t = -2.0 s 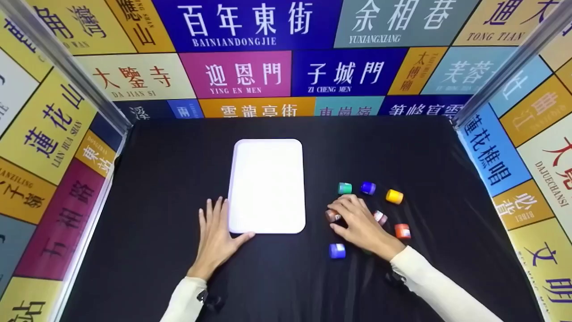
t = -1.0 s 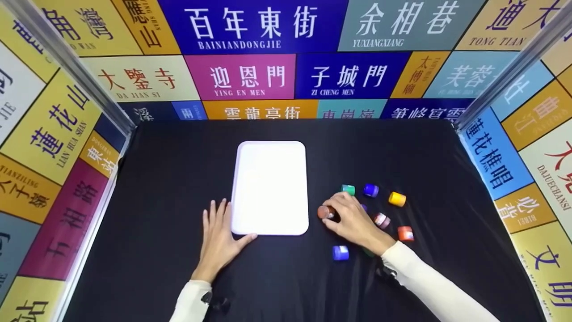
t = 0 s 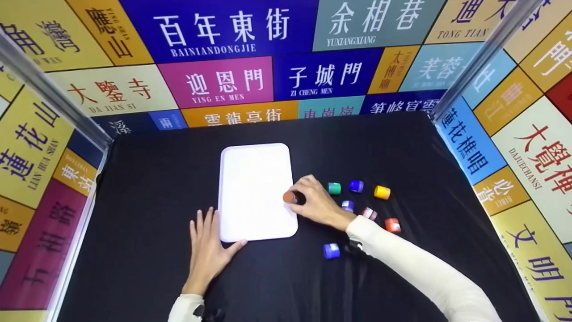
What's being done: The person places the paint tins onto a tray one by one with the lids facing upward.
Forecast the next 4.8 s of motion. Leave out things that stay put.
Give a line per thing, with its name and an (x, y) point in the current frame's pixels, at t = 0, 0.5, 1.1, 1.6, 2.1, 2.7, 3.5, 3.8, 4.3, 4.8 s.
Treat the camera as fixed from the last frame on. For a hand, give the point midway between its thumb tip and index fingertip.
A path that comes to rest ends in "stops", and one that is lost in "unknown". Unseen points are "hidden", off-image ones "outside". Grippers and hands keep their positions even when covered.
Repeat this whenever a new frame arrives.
brown paint tin: (291, 198) (280, 183) (275, 169) (271, 155) (269, 150) stops
right hand: (294, 196) (284, 183) (280, 169) (276, 153) (274, 148) (278, 147) (308, 162) (323, 165) (339, 179) (337, 184)

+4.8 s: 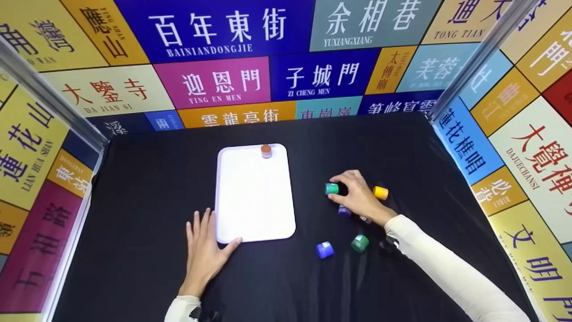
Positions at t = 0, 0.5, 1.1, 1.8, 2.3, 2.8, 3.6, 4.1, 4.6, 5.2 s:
bright green paint tin: (332, 189) (331, 188) (318, 186) (298, 181) (287, 173) (277, 166) (268, 162) stops
right hand: (334, 185) (332, 186) (321, 183) (301, 178) (291, 171) (282, 164) (272, 158) (276, 158) (289, 162) (312, 176)

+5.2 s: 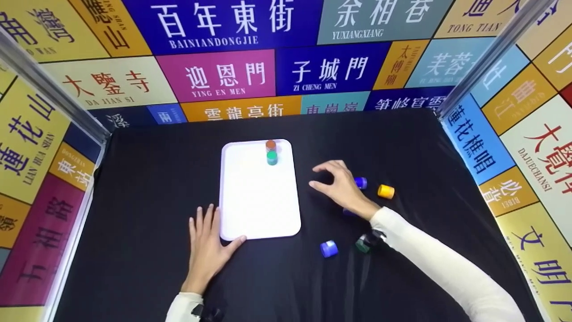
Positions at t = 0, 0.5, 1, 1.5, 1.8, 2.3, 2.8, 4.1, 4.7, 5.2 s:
purple paint tin: (348, 211) (348, 211) (348, 211) (348, 211) (350, 207) (349, 210) (349, 212) (311, 191) (298, 183) (288, 177)
right hand: (317, 173) (335, 186) (345, 192) (355, 197) (356, 199) (354, 204) (352, 209) (315, 187) (303, 179) (294, 172)

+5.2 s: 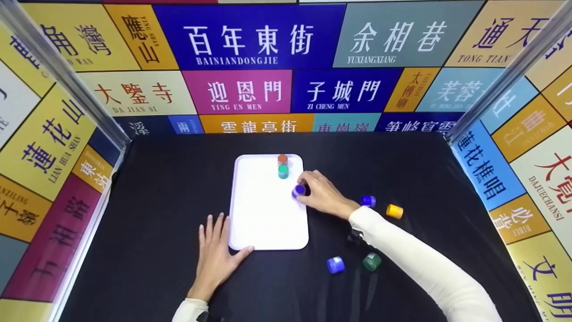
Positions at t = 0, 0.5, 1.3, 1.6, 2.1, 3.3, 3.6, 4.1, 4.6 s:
purple paint tin: (299, 191) (288, 186) (284, 182) stops
right hand: (304, 186) (293, 182) (290, 178) (295, 177) (314, 178) (359, 190) (365, 194) (372, 199) (373, 200)

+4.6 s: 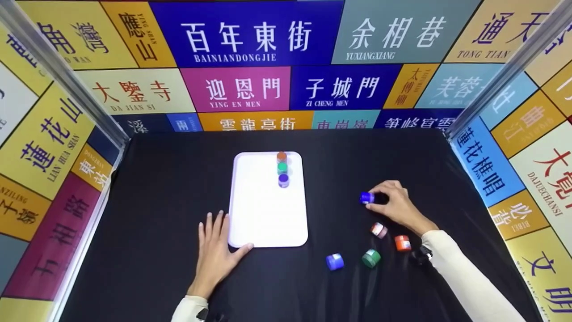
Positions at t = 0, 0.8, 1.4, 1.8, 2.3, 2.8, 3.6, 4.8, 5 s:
dark blue paint tin: (367, 198) (359, 196) (342, 195) (328, 195) (312, 193) (297, 191) (286, 191) stops
right hand: (372, 197) (364, 195) (346, 193) (332, 193) (316, 190) (302, 188) (291, 188) (319, 192) (324, 196)

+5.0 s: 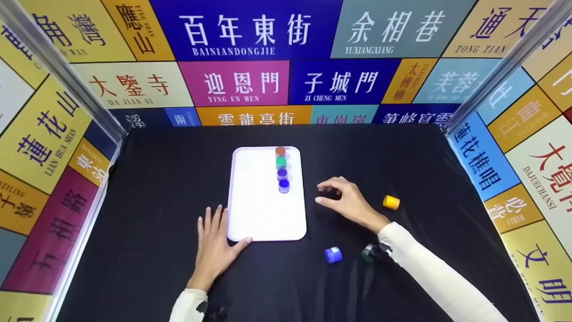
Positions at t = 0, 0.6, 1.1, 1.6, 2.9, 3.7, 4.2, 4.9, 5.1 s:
lighter blue paint tin: (333, 255) (333, 255) (333, 255) (333, 255) (329, 249) (307, 221) (299, 210) (289, 201) (288, 199)
right hand: (323, 190) (328, 211) (335, 224) (339, 236) (331, 247) (309, 219) (303, 207) (296, 198) (294, 196)

